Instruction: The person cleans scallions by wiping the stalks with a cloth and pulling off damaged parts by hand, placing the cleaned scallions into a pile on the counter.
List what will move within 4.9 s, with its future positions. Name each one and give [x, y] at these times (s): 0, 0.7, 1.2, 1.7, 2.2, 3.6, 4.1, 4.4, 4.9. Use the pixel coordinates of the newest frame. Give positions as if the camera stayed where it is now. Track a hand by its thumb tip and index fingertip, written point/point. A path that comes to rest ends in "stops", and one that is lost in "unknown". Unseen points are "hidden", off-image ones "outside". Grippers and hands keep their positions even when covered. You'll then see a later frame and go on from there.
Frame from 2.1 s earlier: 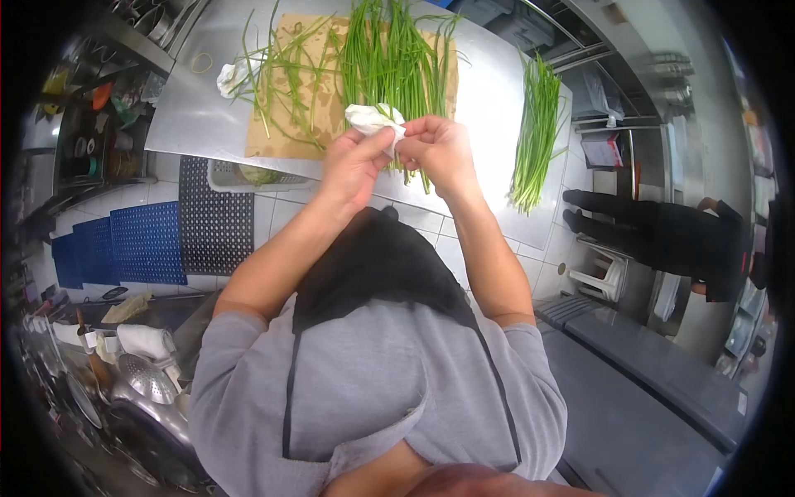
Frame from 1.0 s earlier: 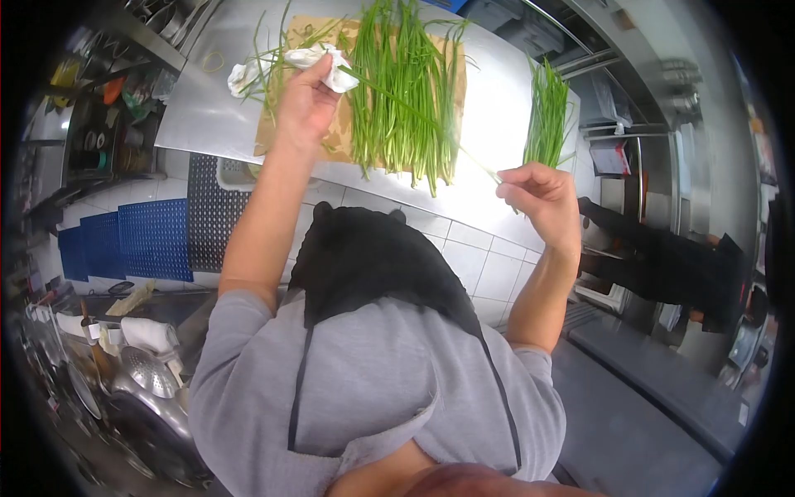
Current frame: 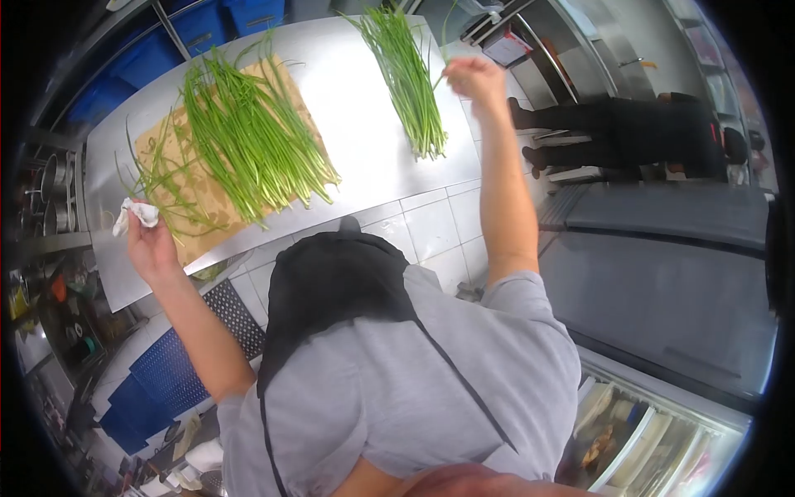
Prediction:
white wiping cloth: [137, 215] [150, 222] [158, 245] [170, 237] [198, 212] [119, 221] [130, 219] [128, 206] [141, 225]
green scallion stalk: [445, 27] [387, 65] hidden hidden hidden hidden hidden hidden hidden
green scallion stalk: hidden hidden [211, 168] [200, 158] [176, 183] [420, 54] hidden hidden hidden
left hand: [131, 215]/[131, 202] [146, 225]/[144, 211] [147, 254]/[151, 235] [159, 238]/[162, 220] [186, 223]/[196, 202] [112, 224]/[114, 211] [120, 223]/[126, 209] [129, 208]/[133, 197] [128, 232]/[131, 216]
right hand: [450, 69]/[451, 63] [407, 119]/[408, 114] [245, 201]/[253, 197] [253, 182]/[254, 180] [224, 191]/[227, 191] [443, 95]/[445, 97] [294, 169]/[291, 167] [228, 211]/[237, 201] [232, 191]/[237, 184]

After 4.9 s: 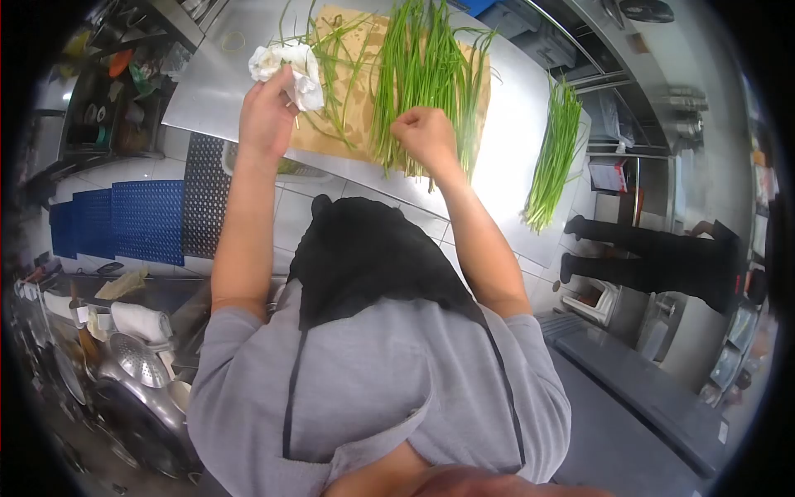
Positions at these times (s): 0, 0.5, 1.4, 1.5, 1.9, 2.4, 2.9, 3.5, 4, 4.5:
white wiping cloth: [298, 75] [314, 89] [375, 119] [385, 120] [388, 121] [369, 86] [324, 46] [285, 70] [290, 84] [277, 89]
green scallion stalk: [388, 72] [402, 82] [400, 74] [392, 75] [361, 76] [371, 80] [443, 114] [558, 143] hidden hidden
left hand: [283, 69]/[293, 59] [308, 82]/[319, 71] [368, 114]/[385, 108] [376, 118]/[394, 108] [400, 129]/[405, 115] [379, 79]/[381, 70] [334, 37]/[337, 32] [283, 62]/[297, 54] [284, 79]/[298, 70] [272, 83]/[287, 72]
right hand: [398, 128]/[404, 126] [431, 136]/[431, 133] [435, 128]/[438, 127] [429, 131]/[429, 130] [411, 139]/[411, 137] [455, 159]/[456, 159] [530, 189]/[534, 188] [552, 194]/[556, 192] [383, 145]/[386, 146] [379, 131]/[390, 128]

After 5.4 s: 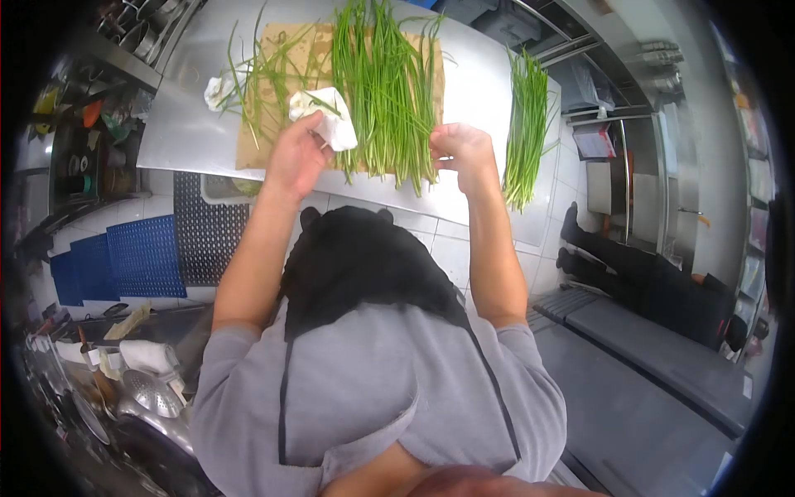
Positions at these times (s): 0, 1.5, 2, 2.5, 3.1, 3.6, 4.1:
white wiping cloth: [325, 116] [314, 119] [315, 126] [298, 112] [181, 104] [318, 128] [249, 143]
green scallion stalk: [375, 89] [279, 96] [275, 104] [295, 104] [365, 118] [294, 109] [339, 106]
left hand: [316, 113]/[328, 100] [303, 125]/[326, 103] [332, 129]/[335, 113] [308, 106]/[308, 93] [182, 99]/[182, 92] [331, 131]/[331, 110] [263, 143]/[257, 122]
right hand: [435, 136]/[435, 133] [347, 118]/[350, 119] [347, 135]/[351, 135] [379, 143]/[380, 143] [454, 144]/[454, 142] [359, 135]/[361, 138] [380, 56]/[382, 53]

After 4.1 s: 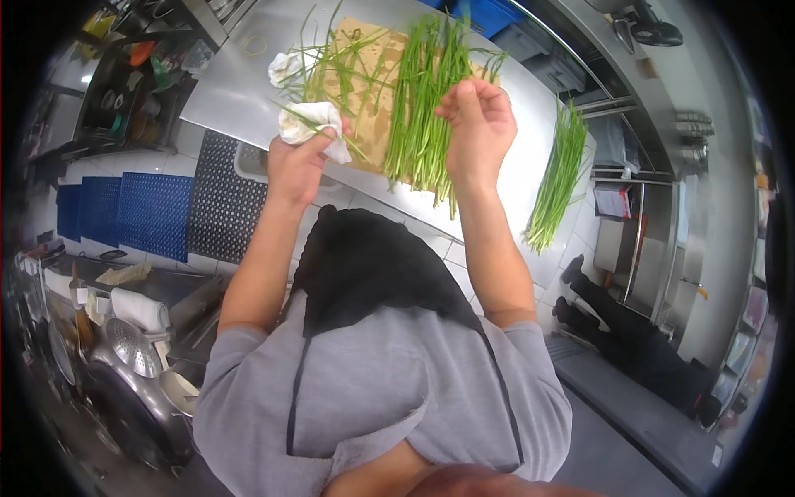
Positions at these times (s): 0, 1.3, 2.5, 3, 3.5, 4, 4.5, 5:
white wiping cloth: [316, 127] [311, 72] [338, 111] [375, 122] [387, 133] [368, 103] [346, 69] [332, 81]
green scallion stalk: [416, 118] [591, 179] hidden hidden hidden hidden hidden hidden
green scallion stalk: hidden hidden [406, 96] [430, 111] [356, 105] [386, 112] [438, 130] [575, 168]
left hand: [331, 131]/[328, 109] [313, 70]/[321, 56] [327, 98]/[344, 93] [360, 124]/[377, 110] [404, 147]/[403, 131] [381, 95]/[383, 91] [364, 64]/[358, 55] [323, 69]/[340, 66]
right hand: [466, 84]/[466, 81] [575, 217]/[575, 216] [420, 150]/[420, 151] [477, 169]/[476, 167] [412, 156]/[417, 157] [463, 194]/[465, 192] [529, 217]/[529, 215] [569, 214]/[570, 213]

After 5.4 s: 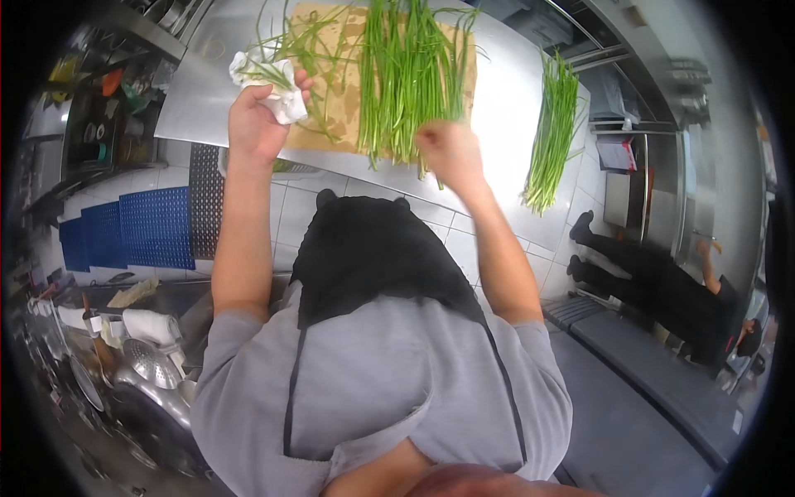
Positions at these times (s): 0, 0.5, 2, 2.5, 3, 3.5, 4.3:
white wiping cloth: [278, 91] [270, 99] [389, 116] [383, 108] [381, 106] [384, 109] [377, 117]
green scallion stalk: hidden [363, 60] [377, 94] [377, 89] [376, 87] [381, 91] [366, 92]
left hand: [270, 85]/[286, 68] [260, 101]/[276, 78] [418, 123]/[407, 105] [412, 119]/[400, 99] [410, 117]/[398, 96] [408, 117]/[400, 100] [371, 139]/[383, 111]
right hand: [425, 136]/[422, 136] [386, 113]/[390, 118] [424, 143]/[424, 142] [421, 135]/[422, 134] [420, 135]/[423, 135] [428, 135]/[429, 135] [405, 130]/[406, 132]

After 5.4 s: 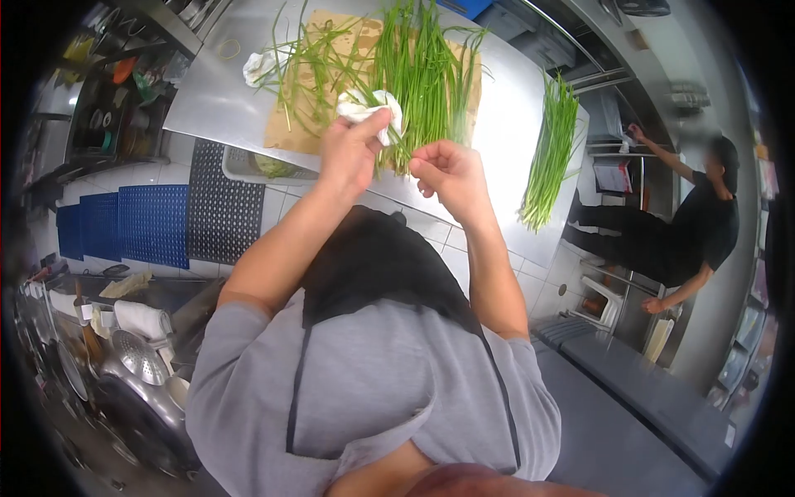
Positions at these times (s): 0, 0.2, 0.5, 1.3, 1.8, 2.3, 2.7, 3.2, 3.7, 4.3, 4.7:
white wiping cloth: [371, 112] [371, 98] [355, 77] [277, 65] [377, 120] [363, 84] [360, 83] [281, 71] [306, 84] [290, 88] [265, 98]
green scallion stalk: [366, 96] [374, 92] [388, 104] [446, 108] [405, 112] [380, 89] [390, 100] [624, 125] [567, 161] hidden hidden
left hand: [383, 111]/[380, 102] [382, 95]/[379, 86] [368, 76]/[365, 66] [283, 60]/[283, 51] [378, 116]/[385, 104] [364, 78]/[373, 69] [367, 76]/[368, 66] [282, 64]/[285, 53] [308, 78]/[314, 65] [284, 84]/[293, 69] [262, 94]/[270, 79]
right hand: [413, 162]/[415, 163] [432, 168]/[435, 167] [469, 181]/[470, 180] [523, 188]/[524, 183] [461, 122]/[461, 120] [451, 144]/[449, 141] [474, 157]/[475, 154] [617, 163]/[616, 160] [557, 198]/[559, 198] [404, 162]/[404, 161] [378, 139]/[390, 142]

